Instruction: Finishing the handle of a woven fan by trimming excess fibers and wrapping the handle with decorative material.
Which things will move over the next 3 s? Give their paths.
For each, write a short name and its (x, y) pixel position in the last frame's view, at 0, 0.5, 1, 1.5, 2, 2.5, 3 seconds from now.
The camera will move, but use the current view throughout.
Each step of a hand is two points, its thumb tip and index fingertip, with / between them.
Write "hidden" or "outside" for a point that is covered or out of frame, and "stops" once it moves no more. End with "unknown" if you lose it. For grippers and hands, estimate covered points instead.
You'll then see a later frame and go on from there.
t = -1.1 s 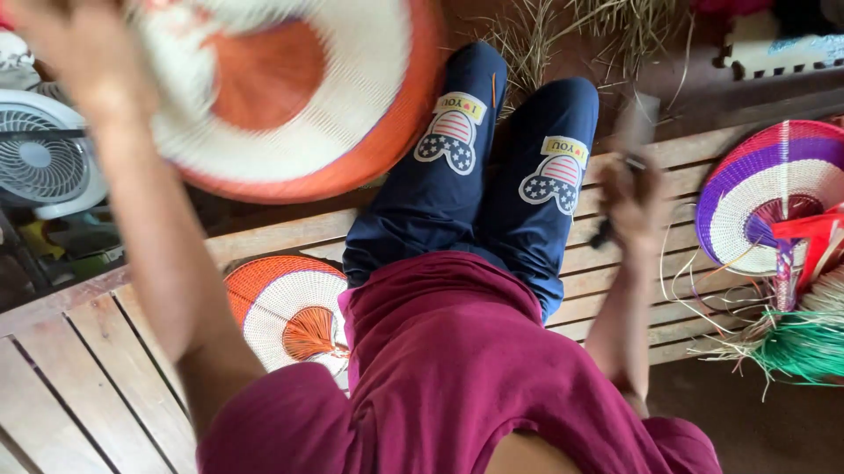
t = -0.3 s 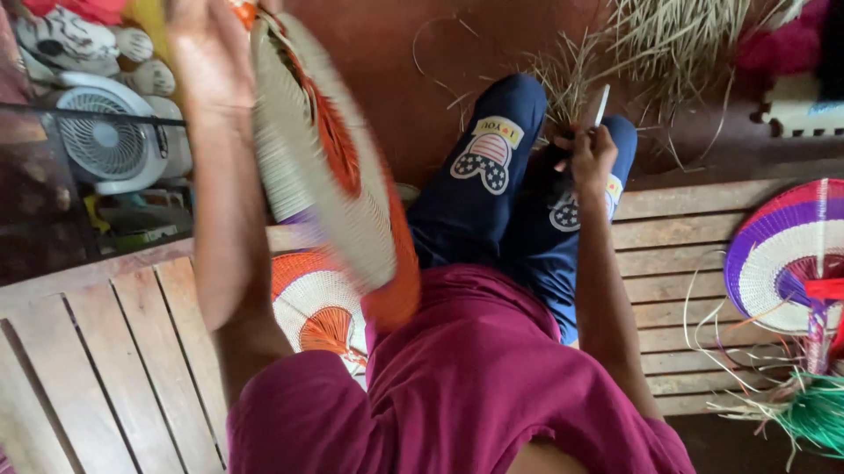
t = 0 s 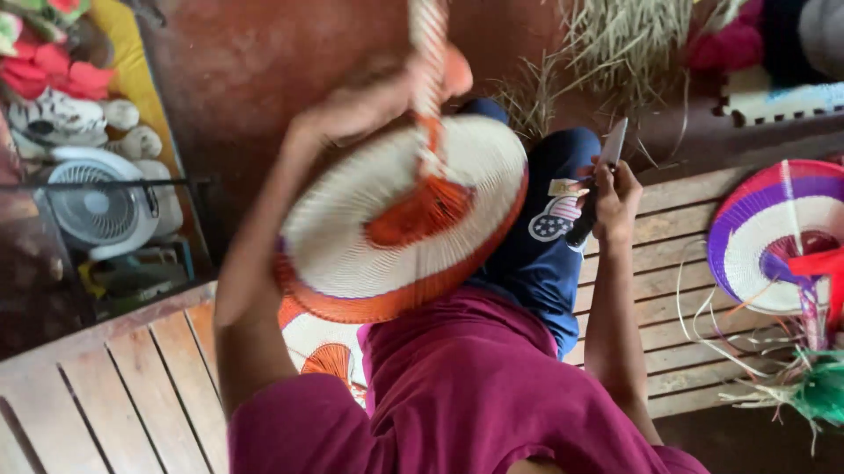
orange and white woven fan: (411, 211) (459, 205) (481, 218) (490, 225) (489, 225) (503, 226) (489, 216)
knife with black handle: (603, 171) (625, 202) (610, 190) (590, 187) (582, 179) (591, 164) (693, 207)
left hand: (403, 46)/(393, 53) (500, 141)/(490, 135) (539, 156)/(536, 148) (546, 166)/(539, 175) (543, 164)/(539, 172) (563, 174)/(567, 178) (567, 148)/(542, 138)
right hand: (602, 164)/(592, 163) (621, 200)/(621, 179) (601, 195)/(607, 157) (587, 193)/(583, 159) (583, 188)/(580, 156) (578, 173)/(589, 172) (691, 199)/(682, 205)

